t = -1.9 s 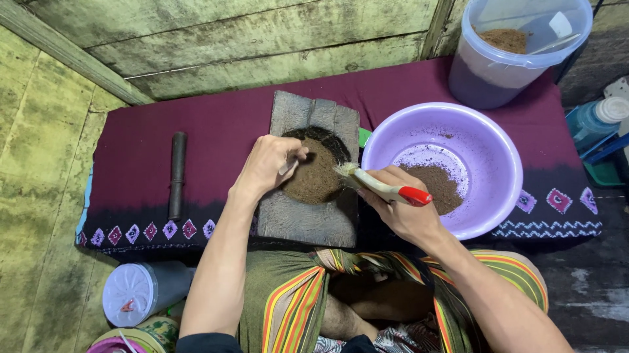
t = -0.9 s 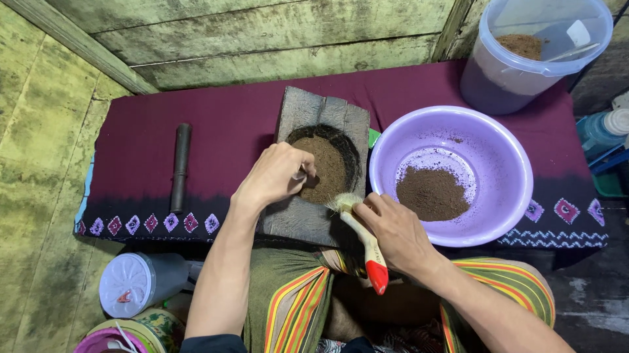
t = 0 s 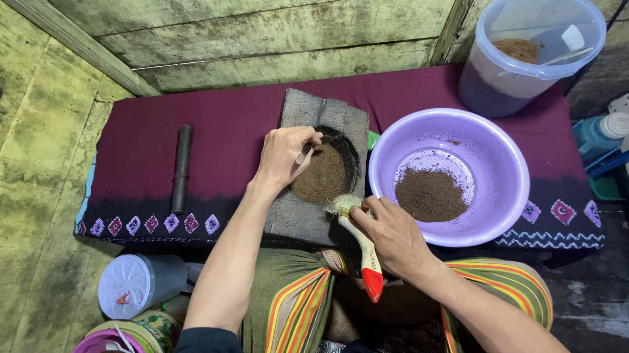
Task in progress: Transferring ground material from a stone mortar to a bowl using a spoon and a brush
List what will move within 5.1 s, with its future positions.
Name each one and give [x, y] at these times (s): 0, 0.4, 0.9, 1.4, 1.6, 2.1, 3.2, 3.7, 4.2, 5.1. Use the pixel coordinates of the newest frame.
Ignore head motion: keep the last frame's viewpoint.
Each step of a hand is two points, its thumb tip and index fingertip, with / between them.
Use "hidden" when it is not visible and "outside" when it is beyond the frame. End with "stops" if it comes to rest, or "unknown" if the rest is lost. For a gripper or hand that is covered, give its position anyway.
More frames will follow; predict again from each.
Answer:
metal spoon: [305, 152] [312, 175] [319, 161] [318, 159] [321, 166] [325, 154] [323, 156] [325, 169] [325, 168] [321, 180]
left hand: [311, 143]/[317, 149] [310, 179]/[317, 178] [316, 154]/[325, 158] [321, 146]/[325, 151] [318, 162]/[328, 165] [321, 155]/[328, 151] [329, 155]/[336, 156] [328, 171]/[333, 173] [322, 167]/[329, 169] [320, 177]/[325, 181]

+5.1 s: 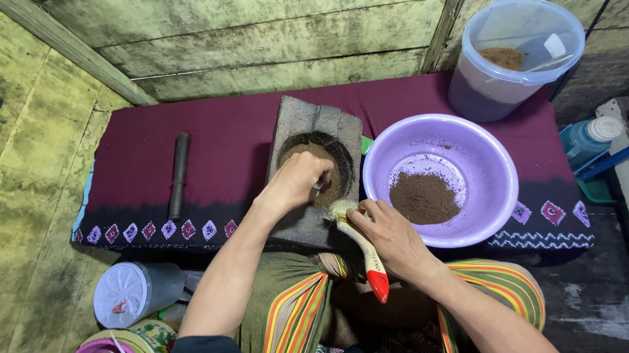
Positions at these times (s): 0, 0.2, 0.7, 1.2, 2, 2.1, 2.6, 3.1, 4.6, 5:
paintbrush with red-tipped handle: [364, 243] [363, 244] [359, 242] [361, 244] [359, 246] [360, 246] [360, 245] [361, 245] [373, 200] [349, 185]
metal spoon: [320, 183] [314, 162] [312, 171] [309, 182] [301, 170] [301, 158] [306, 178] [317, 177] [308, 167] [303, 163]
left hand: [319, 180]/[325, 184] [315, 159]/[319, 159] [312, 162]/[319, 170] [307, 177]/[316, 185] [305, 165]/[311, 167] [305, 149]/[308, 154] [307, 180]/[310, 180] [319, 172]/[325, 175] [311, 169]/[314, 170] [307, 167]/[310, 169]
right hand: [356, 234]/[350, 215] [356, 234]/[348, 215] [356, 235]/[347, 215] [355, 235]/[348, 216] [351, 232]/[348, 216] [351, 232]/[347, 215] [351, 233]/[346, 214] [346, 235]/[341, 214] [353, 213]/[360, 206] [334, 196]/[346, 188]

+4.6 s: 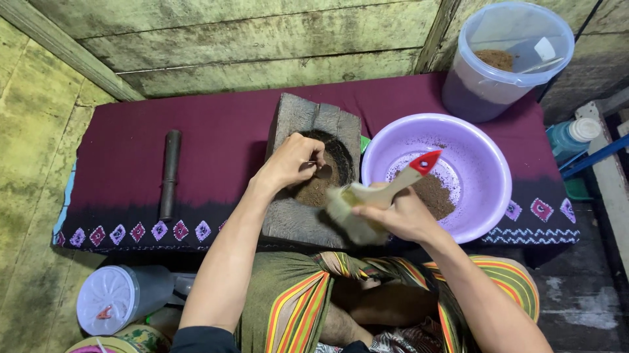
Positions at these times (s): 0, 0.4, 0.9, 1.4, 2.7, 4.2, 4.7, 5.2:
paintbrush with red-tipped handle: [378, 196] [354, 181] [326, 183] [321, 186] [321, 187] [382, 188] [354, 202] [336, 203]
metal spoon: [310, 164] [306, 160] [303, 155] [291, 156] [290, 166] [322, 173] [324, 167] [315, 164]
left hand: [312, 166]/[316, 167] [309, 164]/[313, 165] [307, 154]/[309, 156] [300, 156]/[303, 156] [292, 161]/[298, 153] [323, 175]/[328, 175] [325, 170]/[330, 170] [319, 163]/[320, 162]
right hand: [358, 210]/[364, 203] [339, 193]/[350, 185] [323, 199]/[334, 182] [324, 202]/[336, 193] [319, 203]/[329, 192] [373, 207]/[370, 191] [350, 225]/[355, 204] [336, 218]/[333, 207]

